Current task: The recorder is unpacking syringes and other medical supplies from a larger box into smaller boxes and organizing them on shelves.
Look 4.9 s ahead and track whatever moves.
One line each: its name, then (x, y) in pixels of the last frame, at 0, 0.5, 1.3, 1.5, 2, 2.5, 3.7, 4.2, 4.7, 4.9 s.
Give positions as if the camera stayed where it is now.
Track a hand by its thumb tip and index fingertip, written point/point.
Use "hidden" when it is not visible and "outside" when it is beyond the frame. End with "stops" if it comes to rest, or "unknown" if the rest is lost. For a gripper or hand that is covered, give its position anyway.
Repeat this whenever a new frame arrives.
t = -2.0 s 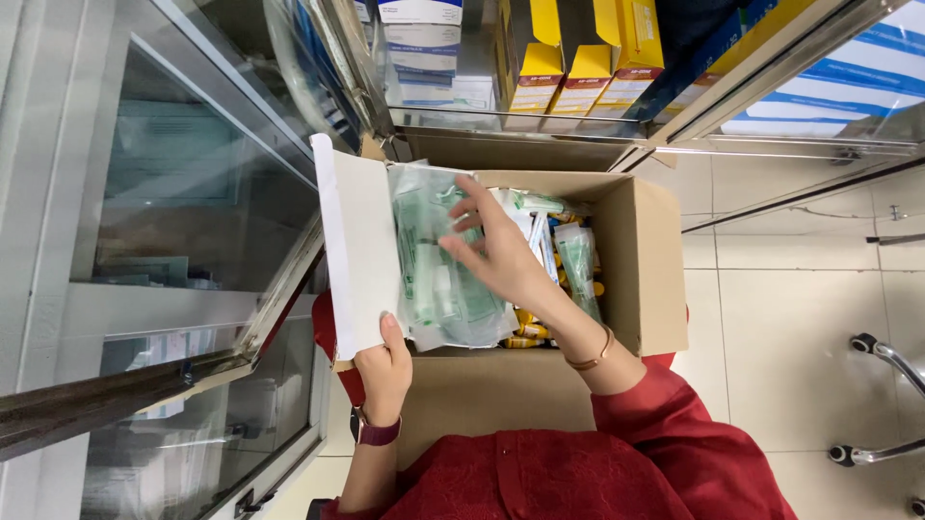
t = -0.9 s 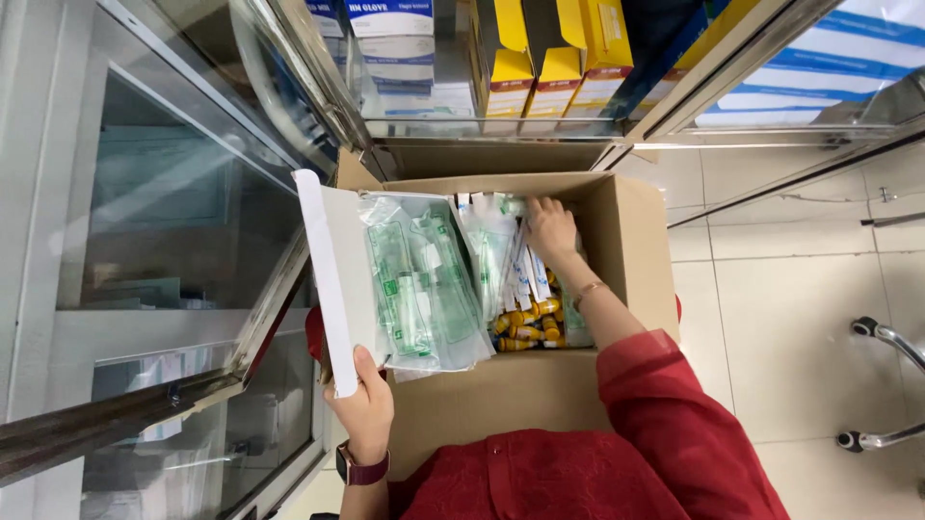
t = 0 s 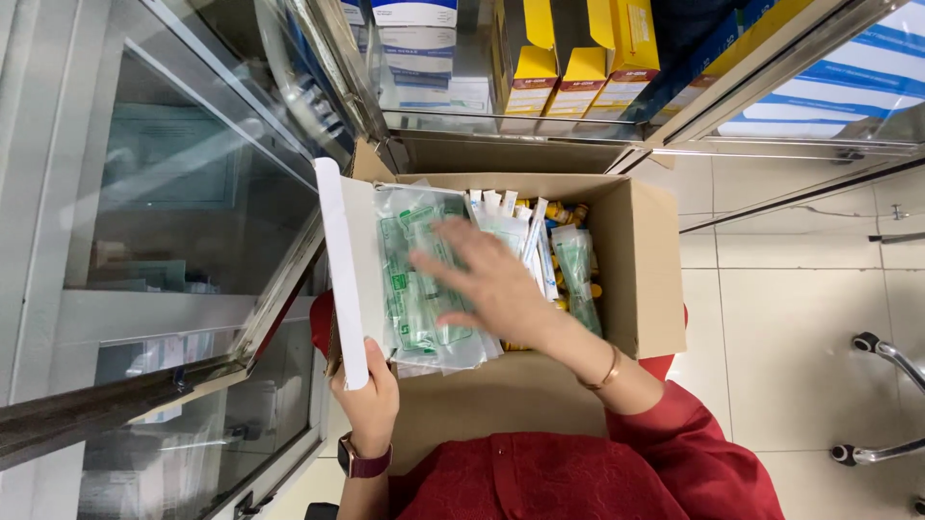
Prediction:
bunch of clear syringe packets: (503, 235) (503, 235) (527, 232) (541, 232) (569, 219) (476, 264) (417, 304) stops
left hand: (369, 340)/(377, 359) (362, 339)/(369, 345) (362, 338)/(365, 336) (361, 338)/(365, 337) (365, 337)/(376, 350) (365, 337)/(376, 352) (367, 338)/(370, 367) stops
right hand: (440, 315)/(427, 242) (491, 248)/(502, 221) (525, 261)/(550, 223) (545, 253)/(558, 233) (556, 230)/(567, 202) (481, 282)/(469, 242) (454, 270)/(452, 254) (464, 269)/(467, 260) (466, 268)/(470, 252) (468, 253)/(474, 252)

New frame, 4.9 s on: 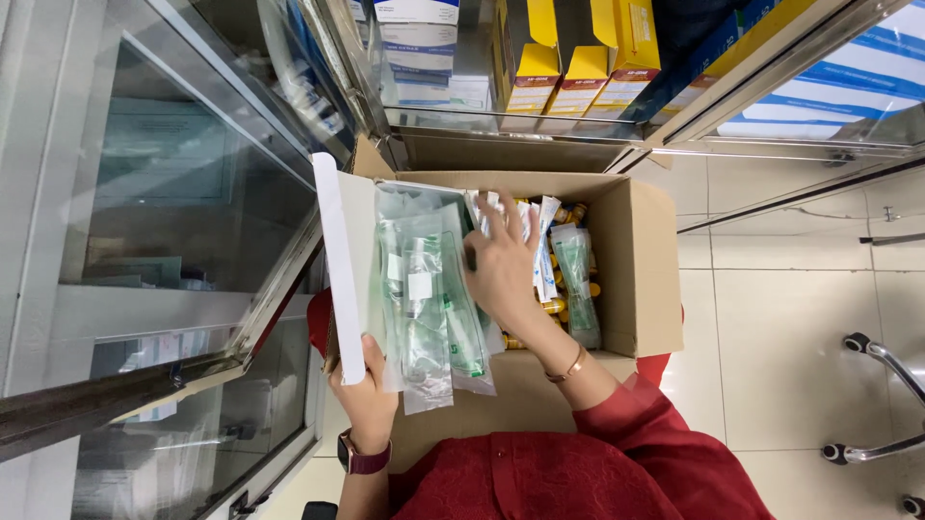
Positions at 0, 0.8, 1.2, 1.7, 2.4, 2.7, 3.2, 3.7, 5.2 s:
white syringe box with lid: (413, 274) (412, 274) (412, 264) (415, 257) (414, 257) (416, 258) (413, 255) (417, 253) (530, 246)
bunch of clear syringe packets: (422, 306) (422, 306) (414, 265) (412, 257) (412, 257) (412, 257) (412, 257) (412, 257) hidden
bundle of green syringe packets: (575, 280) (575, 280) (575, 280) (579, 278) (547, 241) (457, 251) stops
left hand: (368, 337)/(376, 368) (368, 336)/(378, 366) (367, 337)/(375, 349) (366, 331)/(376, 350) (367, 332)/(378, 349) (371, 331)/(380, 349) (368, 331)/(379, 348) (370, 330)/(378, 344) (466, 309)/(473, 311)
right hand: (469, 251)/(475, 251) (481, 371)/(468, 296) (429, 333)/(396, 302) (566, 257)/(589, 236) (538, 250)/(574, 175) (443, 273)/(462, 199) (507, 256)/(518, 256) (507, 304)/(511, 296) (602, 248)/(584, 228)

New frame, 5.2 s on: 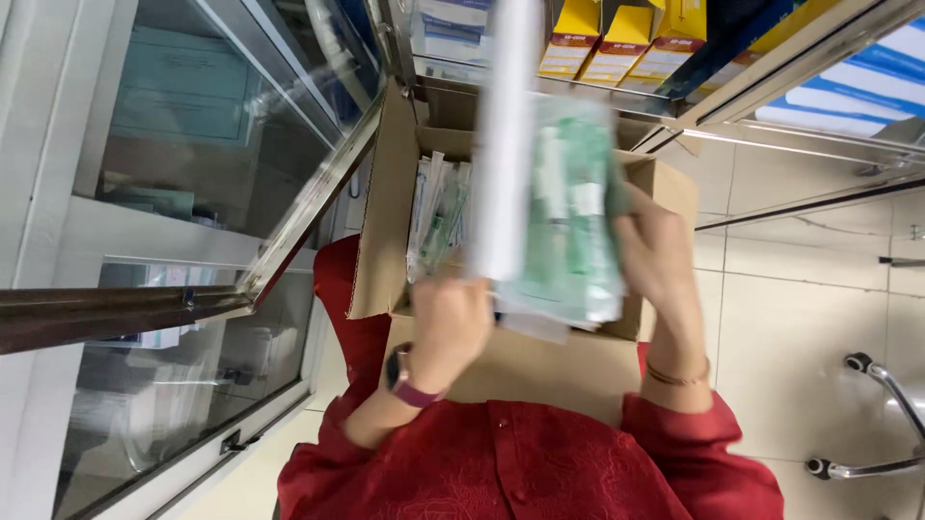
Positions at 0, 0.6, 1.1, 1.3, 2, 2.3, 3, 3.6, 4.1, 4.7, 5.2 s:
white syringe box with lid: (549, 209) (602, 236) (604, 230) (605, 234) (614, 231) (612, 229) (625, 223) (621, 228) (614, 239) (624, 258) outside
green-printed syringe packet: (438, 231) (438, 231) (431, 206) (429, 199) (553, 162) (637, 230) hidden hidden hidden hidden hidden
left hand: (478, 265)/(485, 270) (495, 284)/(506, 231) (429, 221)/(426, 204) (434, 220)/(422, 201) (547, 174)/(512, 100) (578, 215)/(573, 169) (614, 293)/(620, 240) (610, 339)/(570, 237) (604, 343)/(526, 257) (578, 336)/(487, 250) unknown
right hand: (622, 217)/(606, 197) (658, 249)/(655, 234) (628, 266)/(640, 234) (545, 300)/(561, 261) (609, 299)/(611, 269) (612, 272)/(641, 217) (695, 243)/(692, 223) (689, 214)/(696, 186) (681, 163)/(632, 184) (760, 213)/(699, 186) outside

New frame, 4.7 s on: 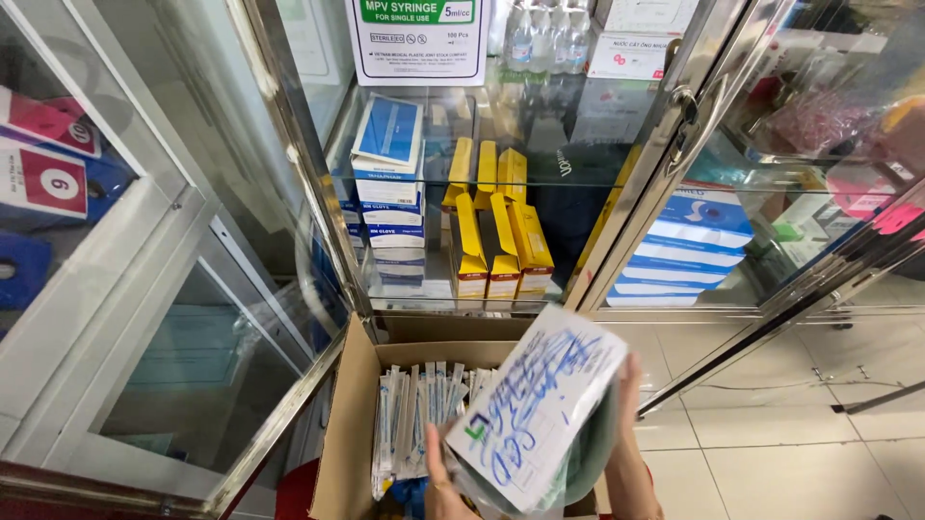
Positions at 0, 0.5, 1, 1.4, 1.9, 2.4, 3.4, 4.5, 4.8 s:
white syringe box with lid: (538, 412) (524, 105) (456, 59) (392, 29) (399, 24) (407, 75) (407, 75) (407, 75) hidden
small blue and white box: (389, 137) (389, 137) (389, 137) (389, 137) (389, 137) (389, 137) (390, 139) (461, 219) (557, 332)
left hand: (512, 493)/(422, 425) (450, 165)/(362, 19) (454, 106)/(380, 23) (414, 95)/(451, 37) (393, 70)/(443, 24) (447, 246)/(448, 231) (417, 182)/(389, 136) (442, 303)/(466, 256) (552, 440)/(573, 403)
right hand: (628, 356)/(587, 343) (626, 132)/(614, 96) (477, 135)/(565, 57) (450, 121)/(496, 61) (448, 109)/(485, 71) (502, 182)/(515, 152) (563, 394)/(559, 385) (552, 421)/(559, 393) (560, 453)/(613, 386)

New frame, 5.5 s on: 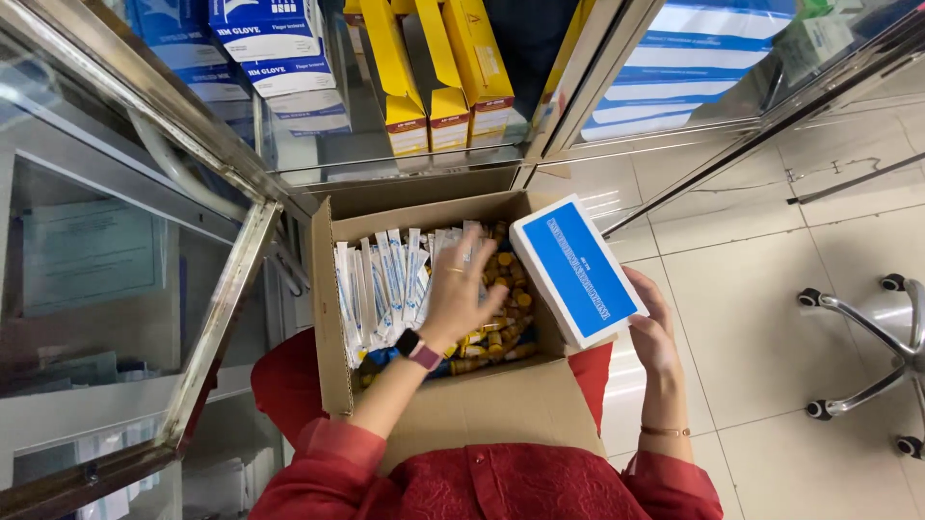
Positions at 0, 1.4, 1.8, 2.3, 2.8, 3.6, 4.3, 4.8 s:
small blue and white box: (577, 272) (413, 247) (400, 239) (374, 248) (363, 241) (378, 241) (363, 244) (365, 243)
slim white sachet: hidden hidden hidden hidden hidden (477, 233) (504, 249) (351, 248)
left hand: (498, 290)/(489, 244) (408, 275)/(360, 222) (414, 278)/(418, 247) (341, 245)/(346, 221) (340, 254)/(337, 214) (336, 254)/(320, 216) (333, 257)/(332, 233) (325, 253)/(328, 232)
right hand: (634, 319)/(627, 271) (450, 231)/(451, 202) (457, 178)/(480, 172) (437, 169)/(451, 161) (416, 250)/(430, 225) (472, 262)/(488, 247) (508, 261)/(512, 245) (389, 245)/(379, 240)

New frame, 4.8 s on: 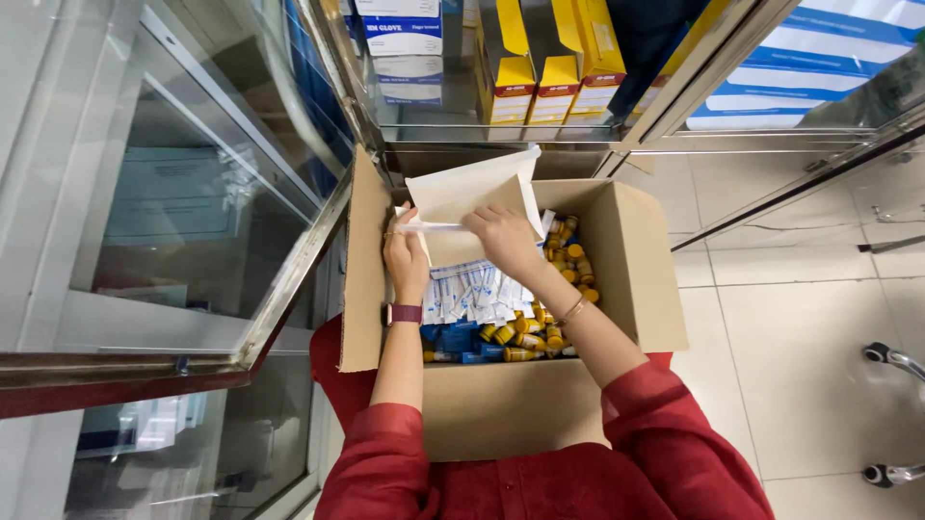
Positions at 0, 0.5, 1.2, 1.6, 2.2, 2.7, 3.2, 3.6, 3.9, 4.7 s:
slim white sachet: (441, 227) (459, 236) hidden hidden hidden hidden hidden hidden hidden hidden
bunch of slim white sachets: hidden hidden (543, 264) (549, 251) (542, 200) (467, 248) (463, 234) (480, 230) stops
slim white sachet: hidden hidden hidden hidden hidden hidden hidden (543, 292) (552, 286) (497, 232)
right hand: (477, 229)/(469, 223) (499, 235)/(487, 233) (523, 269)/(554, 265) (535, 265)/(556, 257) (552, 241)/(556, 233) (502, 239)/(497, 244) (498, 225)/(496, 227) (510, 279)/(519, 282) (549, 278)/(568, 269) (549, 231)/(546, 224)

